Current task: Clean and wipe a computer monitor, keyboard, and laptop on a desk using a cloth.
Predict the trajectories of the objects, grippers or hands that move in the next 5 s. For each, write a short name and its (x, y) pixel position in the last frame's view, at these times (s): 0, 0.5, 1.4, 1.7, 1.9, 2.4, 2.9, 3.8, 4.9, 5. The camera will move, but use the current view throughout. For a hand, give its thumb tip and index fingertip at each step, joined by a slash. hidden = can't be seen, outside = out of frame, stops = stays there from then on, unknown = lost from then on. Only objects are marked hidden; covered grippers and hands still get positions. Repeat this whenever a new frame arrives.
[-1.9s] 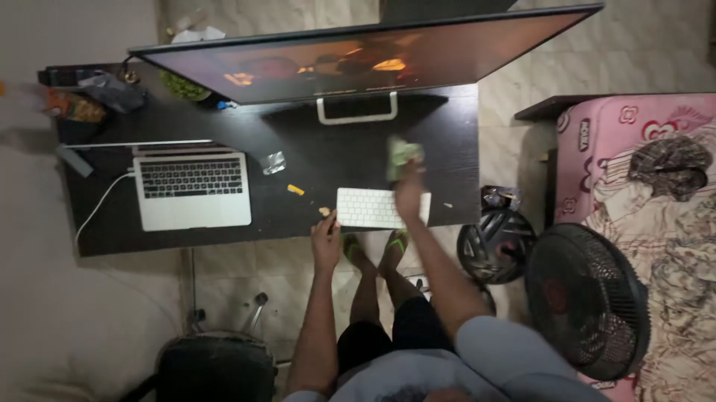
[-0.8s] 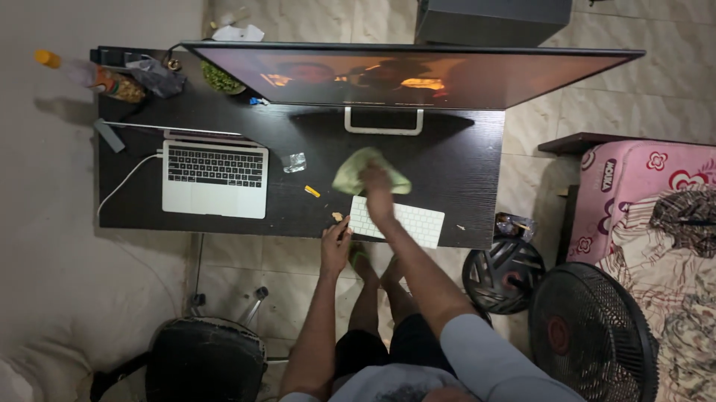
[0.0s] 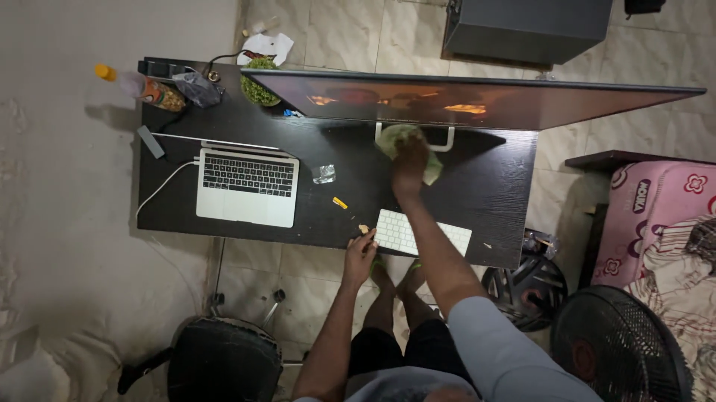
light green cloth: (403, 145) (442, 141) (368, 198) (356, 125) (342, 132) (335, 121) (321, 197) (342, 188) (480, 178) (531, 167)
left hand: (376, 244)/(375, 230) (371, 242)/(371, 228) (377, 242)/(375, 228) (377, 242)/(375, 231) (377, 245)/(374, 232) (372, 246)/(369, 233) (368, 247)/(367, 236) (370, 253)/(369, 240) (392, 244)/(391, 229) (389, 247)/(388, 232)
right hand: (398, 157)/(400, 140) (415, 135)/(421, 121) (379, 209)/(360, 203) (357, 138)/(364, 118) (351, 140)/(340, 127) (341, 130)/(345, 118) (339, 201)/(317, 196) (366, 199)/(351, 187) (494, 187)/(490, 175) (544, 175)/(545, 158)

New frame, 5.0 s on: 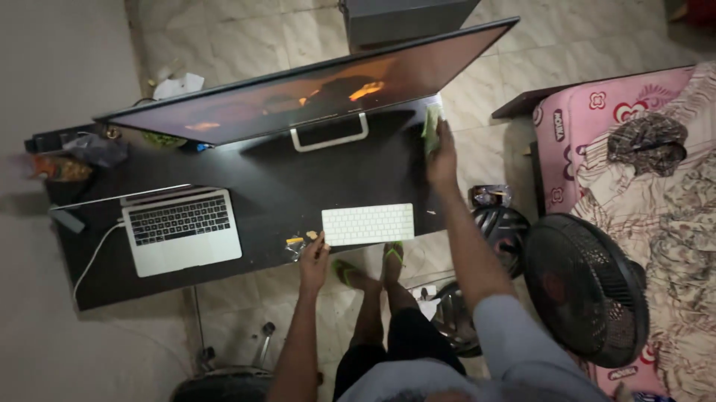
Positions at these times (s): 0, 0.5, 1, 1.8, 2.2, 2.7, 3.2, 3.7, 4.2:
light green cloth: (431, 130) (331, 179) (373, 126) (339, 131) (301, 143) (265, 157) (262, 186) (245, 222) (438, 144)
left hand: (327, 246)/(323, 232) (331, 242)/(327, 228) (327, 244)/(323, 230) (324, 244)/(319, 231) (325, 245)/(320, 233) (311, 250)/(307, 239) (310, 252)/(306, 241) (313, 253)/(309, 244) (326, 249)/(323, 237)
right hand: (444, 133)/(440, 118) (339, 192)/(333, 179) (370, 152)/(377, 131) (343, 149)/(344, 131) (303, 162)/(297, 149) (278, 170)/(273, 154) (275, 185)/(265, 172) (267, 215)/(249, 212) (443, 163)/(444, 149)

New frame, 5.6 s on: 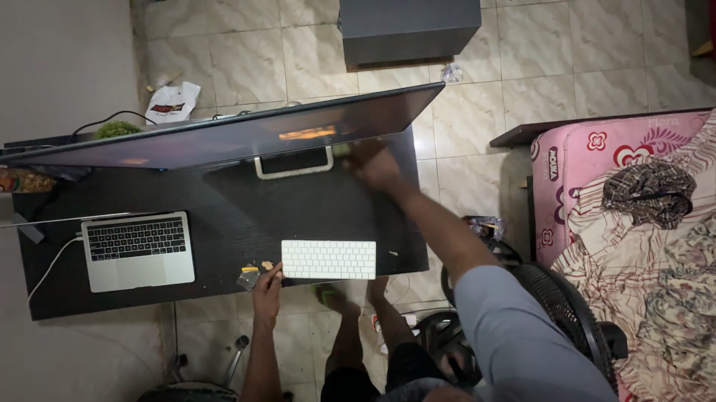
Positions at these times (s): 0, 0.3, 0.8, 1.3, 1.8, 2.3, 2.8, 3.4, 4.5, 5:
light green cloth: (346, 151) (360, 217) (400, 152) (408, 243) (382, 242) (360, 288) (381, 313) (384, 186) (313, 252) (373, 247)
white wireless keyboard: (328, 259) (328, 259) (328, 259) (328, 259) (328, 259) (328, 250) (340, 271) (346, 163) (342, 171) (342, 171)
left hand: (280, 274)/(281, 264) (282, 270)/(283, 259) (282, 270)/(283, 260) (282, 272)/(283, 260) (280, 276)/(280, 264) (274, 277)/(276, 266) (269, 291)/(278, 282) (295, 202)/(297, 187) (266, 330)/(264, 315) (239, 326)/(245, 320)
right hand: (347, 166)/(348, 147) (382, 213)/(364, 203) (408, 169)/(394, 154) (409, 251)/(396, 237) (395, 249)/(389, 241) (371, 279)/(376, 268) (383, 297)/(381, 280) (387, 177)/(382, 158) (313, 262)/(312, 253) (371, 257)/(373, 253)

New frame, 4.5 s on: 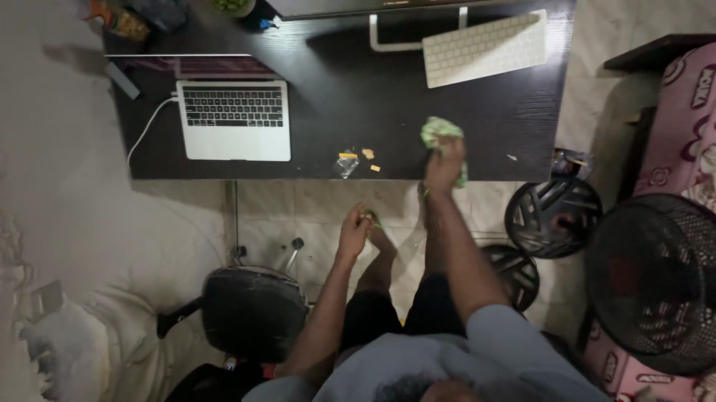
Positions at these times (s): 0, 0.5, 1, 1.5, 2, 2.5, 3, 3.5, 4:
light green cloth: (442, 137) (522, 135) (418, 149) (481, 141) (357, 160) (421, 139) (377, 151) (354, 147) (401, 145)
small silvery wrapper: (346, 165) (346, 165) (346, 165) (346, 165) (346, 165) (335, 168) (331, 177) (329, 197) (334, 192)
tan food scrap: (368, 153) (368, 153) (360, 160) (309, 171) hidden hidden hidden hidden hidden
left hand: (368, 219)/(364, 205) (337, 212)/(342, 208) (356, 166)/(350, 153) (306, 171)/(310, 170) (301, 202)/(305, 195) (308, 193)/(315, 202) (308, 192)/(314, 200) (306, 206)/(312, 202) (315, 200)/(318, 204)
right hand: (438, 149)/(440, 138) (517, 147)/(518, 144) (412, 168)/(406, 145) (473, 154)/(475, 140) (362, 177)/(351, 154) (415, 144)/(419, 130) (383, 155)/(380, 142) (357, 161)/(348, 141) (403, 151)/(396, 137)

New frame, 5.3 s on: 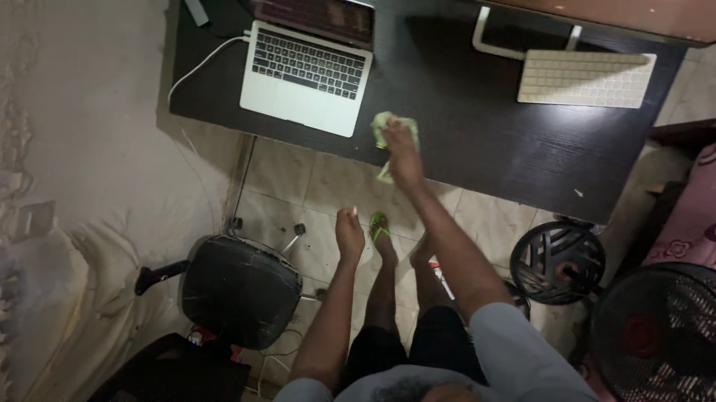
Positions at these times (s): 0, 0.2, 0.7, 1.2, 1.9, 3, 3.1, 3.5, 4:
light green cloth: (393, 133) (350, 154) (464, 128) (372, 155) (495, 96) (390, 107) (368, 153) (396, 268) (434, 298)
left hand: (356, 209)/(353, 212) (350, 219)/(350, 221) (352, 211)/(345, 209) (327, 202)/(308, 189) (341, 225)/(344, 220) (398, 284)/(401, 276) (410, 295)/(412, 286) (397, 290)/(382, 265) (463, 329)/(451, 311)
right hand: (394, 145)/(383, 127) (353, 167)/(338, 152) (470, 137)/(463, 117) (369, 164)/(365, 152) (482, 123)/(493, 89) (397, 127)/(388, 108) (382, 163)/(371, 156) (414, 276)/(407, 265) (483, 351)/(491, 299)

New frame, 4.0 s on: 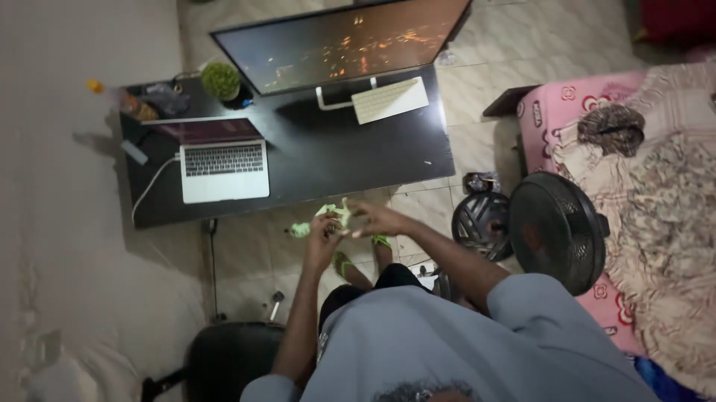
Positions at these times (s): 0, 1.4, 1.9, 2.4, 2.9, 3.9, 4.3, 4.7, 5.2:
light green cloth: (322, 221) (363, 206) (357, 200) (406, 183) (363, 268) (326, 167) (340, 148) (344, 133) (360, 140)
white wireless keyboard: (389, 99) (389, 99) (389, 99) (389, 99) (389, 99) (389, 99) (392, 92) (388, 98) (350, 114)
left hand: (345, 230)/(336, 225) (356, 194)/(345, 192) (338, 199)/(347, 177) (295, 210)/(286, 182) (361, 268)/(361, 232) (329, 172)/(325, 168) (340, 154)/(335, 152) (349, 137)/(345, 135) (363, 145)/(359, 140)
right hand: (354, 232)/(352, 209) (386, 186)/(384, 183) (366, 188)/(369, 187) (426, 171)/(419, 177) (371, 260)/(369, 255) (399, 146)/(390, 138) (398, 96)/(388, 65) (393, 106)/(388, 73) (359, 123)/(351, 98)

